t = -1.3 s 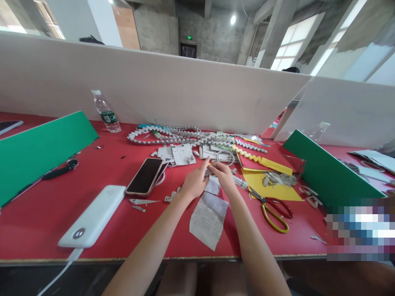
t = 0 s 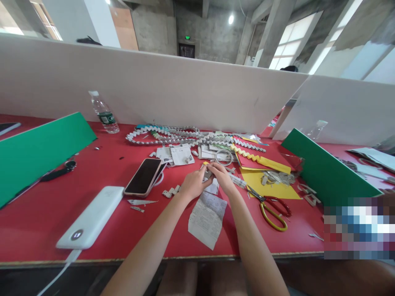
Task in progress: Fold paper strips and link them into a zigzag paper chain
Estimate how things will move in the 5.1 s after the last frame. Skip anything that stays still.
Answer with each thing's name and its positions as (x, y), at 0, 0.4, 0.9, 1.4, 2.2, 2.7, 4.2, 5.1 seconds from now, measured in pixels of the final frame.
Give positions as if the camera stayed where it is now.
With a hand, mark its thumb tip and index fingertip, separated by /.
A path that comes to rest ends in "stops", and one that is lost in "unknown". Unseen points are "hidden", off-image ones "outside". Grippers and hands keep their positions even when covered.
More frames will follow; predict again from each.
folded newspaper strip: hidden hidden hidden hidden hidden hidden (247, 170) (209, 167)
left hand: (213, 177)/(209, 167) (214, 176)/(210, 171) (215, 178)/(212, 170) (214, 178)/(211, 170) (212, 175)/(209, 169) (209, 173)/(206, 171) (205, 175)/(204, 173) (198, 162)/(197, 161)
right hand: (209, 165)/(208, 171) (207, 164)/(209, 173) (209, 163)/(210, 173) (208, 163)/(209, 173) (212, 164)/(211, 166) (222, 174)/(223, 166) (249, 175)/(251, 167) (208, 171)/(205, 167)

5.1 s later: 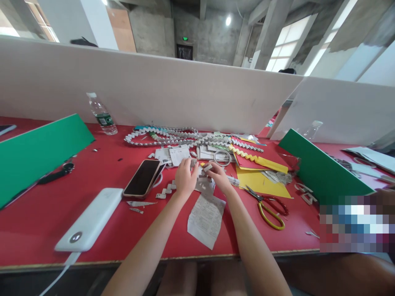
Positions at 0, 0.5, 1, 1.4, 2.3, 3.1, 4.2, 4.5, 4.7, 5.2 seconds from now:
folded newspaper strip: (207, 168) (216, 164) (207, 168) (210, 166) (206, 168) (205, 166) (205, 167) (205, 167) (205, 167) (201, 162)
left hand: (197, 163)/(196, 162) (201, 168)/(197, 169) (201, 172)/(198, 175) (204, 170)/(201, 174) (208, 171)/(204, 173) (201, 170)/(200, 172) (204, 172)/(205, 169) (205, 171)/(206, 167) (203, 170)/(203, 169) (198, 168)/(199, 160)
right hand: (207, 172)/(204, 167) (213, 165)/(213, 163) (205, 172)/(206, 166) (207, 166)/(208, 166) (208, 166)/(208, 168) (207, 169)/(204, 164) (206, 169)/(204, 162) (209, 166)/(209, 163) (207, 167)/(207, 165) (210, 164)/(209, 165)

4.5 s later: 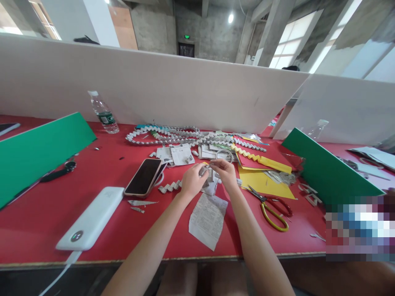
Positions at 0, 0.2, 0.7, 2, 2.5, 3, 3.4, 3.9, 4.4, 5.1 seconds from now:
short newspaper zigzag chain: (178, 184) (177, 183) (175, 184) (188, 194) (189, 196) (208, 187) (214, 189) stops
folded newspaper strip: (207, 166) (207, 166) (203, 161) (200, 154) (199, 155) (200, 155) (202, 158) (202, 159) (204, 161) (204, 163)
torn newspaper sheet: (208, 220) (208, 220) (208, 220) (208, 220) (208, 220) (221, 227) (222, 229) stops
left hand: (207, 170)/(208, 166) (205, 169)/(205, 168) (200, 168)/(201, 160) (204, 163)/(199, 155) (197, 164)/(199, 158) (204, 165)/(203, 160) (208, 167)/(204, 160) stops

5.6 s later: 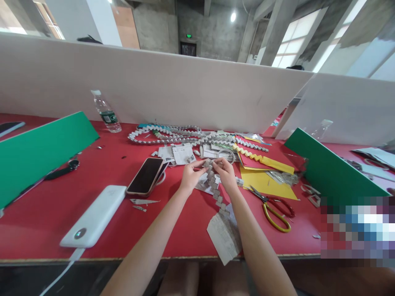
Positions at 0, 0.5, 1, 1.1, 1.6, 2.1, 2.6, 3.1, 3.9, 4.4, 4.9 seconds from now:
short newspaper zigzag chain: (215, 190) (212, 189) (208, 190) (209, 190) (209, 191) (209, 191) (209, 190) (206, 191) (194, 192) (195, 191) (206, 189)
torn newspaper sheet: (225, 234) (224, 226) (224, 225) (224, 225) (224, 225) (224, 225) (224, 225) (219, 226) (198, 224) (200, 224) (221, 222)
left hand: (209, 168)/(208, 160) (210, 167)/(210, 159) (208, 164)/(208, 160) (208, 164)/(209, 160) (208, 165)/(207, 160) (208, 166)/(207, 160) (208, 165)/(207, 160) (207, 165)/(208, 159) (202, 163)/(205, 158) (204, 163)/(207, 159) (208, 163)/(207, 159)
right hand: (212, 163)/(214, 165) (213, 163)/(214, 163) (213, 163)/(208, 160) (213, 163)/(208, 161) (211, 163)/(212, 163) (212, 162)/(213, 163) (213, 163)/(213, 164) (211, 163)/(212, 164) (206, 169)/(205, 157) (207, 170)/(205, 162) (213, 164)/(217, 162)

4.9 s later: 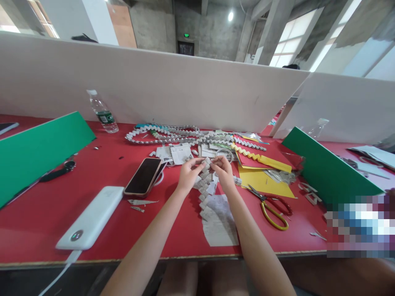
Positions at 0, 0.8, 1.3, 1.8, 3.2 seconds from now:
short newspaper zigzag chain: (204, 189) (198, 186) (193, 187) (194, 189) (187, 194)
folded newspaper strip: (207, 162) (201, 158) (203, 161) (204, 163) (203, 170)
torn newspaper sheet: (220, 221) (202, 220) (188, 223) (188, 225) (185, 215)
left hand: (206, 163)/(206, 159) (200, 160)/(198, 160) (202, 163)/(201, 163) (205, 165)/(203, 166) (202, 168)/(205, 170)
right hand: (211, 163)/(215, 162) (208, 165)/(209, 162) (208, 167)/(203, 155) (209, 165)/(203, 159) (205, 178)/(200, 173)

